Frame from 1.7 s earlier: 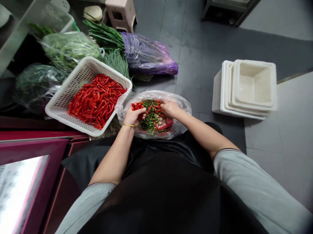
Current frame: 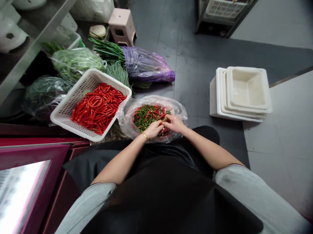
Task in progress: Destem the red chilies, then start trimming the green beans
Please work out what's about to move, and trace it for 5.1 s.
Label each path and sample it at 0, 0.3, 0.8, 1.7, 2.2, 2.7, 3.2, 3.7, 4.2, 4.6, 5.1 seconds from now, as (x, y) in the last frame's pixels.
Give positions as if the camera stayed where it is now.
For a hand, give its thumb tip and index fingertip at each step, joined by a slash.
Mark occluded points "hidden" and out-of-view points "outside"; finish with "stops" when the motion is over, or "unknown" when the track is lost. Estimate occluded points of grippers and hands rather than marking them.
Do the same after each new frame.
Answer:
handful of red chilies: hidden hidden hidden hidden (143, 111) (141, 116) (139, 121) (147, 115) (143, 118) (147, 115) (148, 123)
left hand: (167, 127)/(164, 128) (158, 127)/(155, 128) (156, 119)/(155, 121) (152, 117)/(155, 112) (149, 112)/(148, 114) unknown
right hand: (163, 123)/(163, 124) (163, 116)/(162, 113) (157, 121)/(157, 120) (157, 112)/(159, 112) (155, 119)/(158, 114) (154, 110)/(154, 113) (158, 126)/(160, 123) (155, 118)/(157, 118) (161, 113)/(161, 113) (159, 119)/(158, 116) (161, 115)/(162, 115)

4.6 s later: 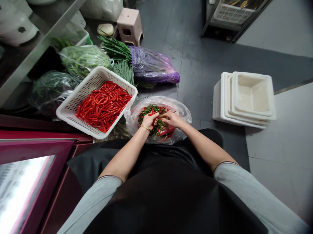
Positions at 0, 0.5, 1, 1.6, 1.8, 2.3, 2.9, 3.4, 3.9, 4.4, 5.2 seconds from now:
handful of red chilies: (153, 116) (153, 124) (155, 118) (141, 120) (145, 122) (154, 131) (148, 123) (143, 120) (154, 121) (143, 122) (147, 116)
left hand: (161, 113)/(157, 116) (157, 117)/(158, 119) (162, 114)/(161, 117) (145, 112)/(143, 115) (149, 116)/(147, 117) (163, 126)/(159, 129) (154, 121)/(153, 124) (151, 120)/(147, 119) (159, 126)/(155, 123) (149, 119)/(147, 117) (154, 121)/(150, 117)
right hand: (163, 120)/(163, 117) (166, 116)/(167, 116) (164, 119)/(166, 121) (170, 122)/(171, 119) (166, 123)/(168, 121) (159, 130)/(163, 133) (159, 119)/(159, 125) (166, 117)/(166, 117) (160, 121)/(162, 125) (156, 116)/(158, 116) (162, 116)/(163, 116)

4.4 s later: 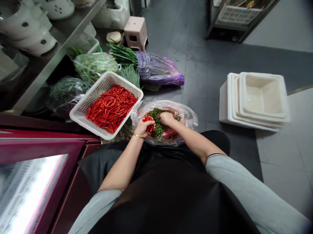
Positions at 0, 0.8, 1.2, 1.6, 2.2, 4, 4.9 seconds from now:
clear plastic bag of chilies and stems: (164, 122) (164, 122) (164, 122) (164, 122) (164, 122) (182, 117) (170, 119)
handful of red chilies: (149, 124) (153, 118) (159, 120) (159, 122) (110, 99) hidden hidden
left hand: (155, 121)/(152, 119) (159, 122)/(156, 118) (164, 124)/(161, 120) (162, 125)/(162, 118) (121, 106)/(112, 96) (177, 102)/(177, 97) (158, 118)/(151, 102)
right hand: (161, 118)/(163, 118) (167, 118)/(168, 118) (164, 122)/(167, 123) (167, 122)/(173, 126) (169, 112)/(169, 110) (170, 110)/(167, 107) (172, 122)/(173, 106)

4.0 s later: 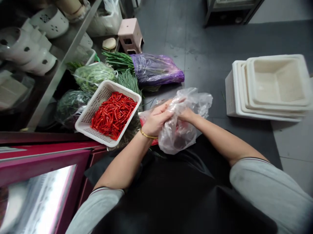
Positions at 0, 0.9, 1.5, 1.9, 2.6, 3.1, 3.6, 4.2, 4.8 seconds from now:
clear plastic bag of chilies and stems: (179, 121) (169, 122) (165, 125) (163, 122) (164, 122) (162, 125) stops
handful of red chilies: hidden hidden hidden hidden hidden hidden hidden (158, 125) (142, 121)
left hand: (168, 109)/(168, 102) (157, 123)/(148, 108) (147, 113)/(147, 116) (161, 134)/(163, 133) (158, 117)/(152, 108) (163, 117)/(163, 117) (165, 136)/(162, 139) (163, 126)/(164, 127) (148, 120)/(147, 121)
right hand: (168, 113)/(165, 110) (171, 125)/(170, 109) (173, 109)/(175, 113) (166, 131)/(167, 131) (169, 116)/(171, 116) (167, 121)/(167, 123) (170, 125)/(171, 125) (167, 121)/(169, 124) (160, 125)/(161, 125)

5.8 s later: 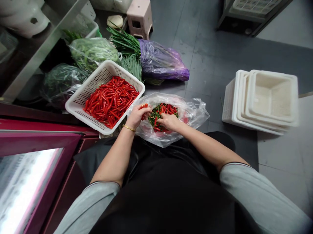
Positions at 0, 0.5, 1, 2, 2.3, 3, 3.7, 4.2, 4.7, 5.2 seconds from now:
handful of red chilies: (144, 109) (153, 113) (152, 110) (162, 115) (157, 117) (160, 117) (157, 114) (154, 118) (155, 114) (158, 118)
left hand: (151, 109)/(151, 111) (162, 114)/(155, 117) (159, 111)/(160, 113) (170, 120)/(166, 120) (160, 113)/(159, 119) (169, 122)/(163, 123) (165, 118)/(162, 118) (157, 122)/(154, 121) (165, 117)/(159, 118) (167, 126)/(162, 123)
right hand: (161, 122)/(160, 121) (163, 114)/(163, 112) (168, 110)/(168, 111) (167, 116)/(175, 120) (165, 118)/(171, 125) (166, 114)/(169, 117) (169, 113)/(164, 116) (158, 114)/(159, 115) (165, 110)/(166, 112) (163, 123)/(168, 127)

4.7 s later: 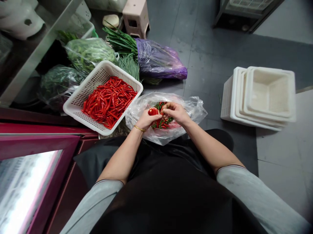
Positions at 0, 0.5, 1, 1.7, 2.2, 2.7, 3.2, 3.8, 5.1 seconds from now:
handful of red chilies: (153, 112) (156, 116) (150, 113) (145, 112) (154, 109) (106, 98) hidden hidden hidden
handful of red chilies: hidden hidden hidden hidden hidden hidden (162, 126) (149, 113) (150, 112)
left hand: (163, 115)/(158, 116) (165, 124)/(161, 122) (157, 118)/(154, 115) (154, 116)/(152, 114) (162, 113)/(160, 110) (116, 103)/(112, 96) (163, 126)/(163, 127) (151, 102)/(153, 115) (152, 114)/(152, 117)
right hand: (163, 109)/(164, 110) (162, 121)/(166, 125) (165, 110)/(165, 111) (159, 113)/(159, 113) (162, 104)/(162, 107) (157, 119)/(160, 117) (163, 126)/(164, 130) (163, 110)/(160, 106) (167, 109)/(164, 106)

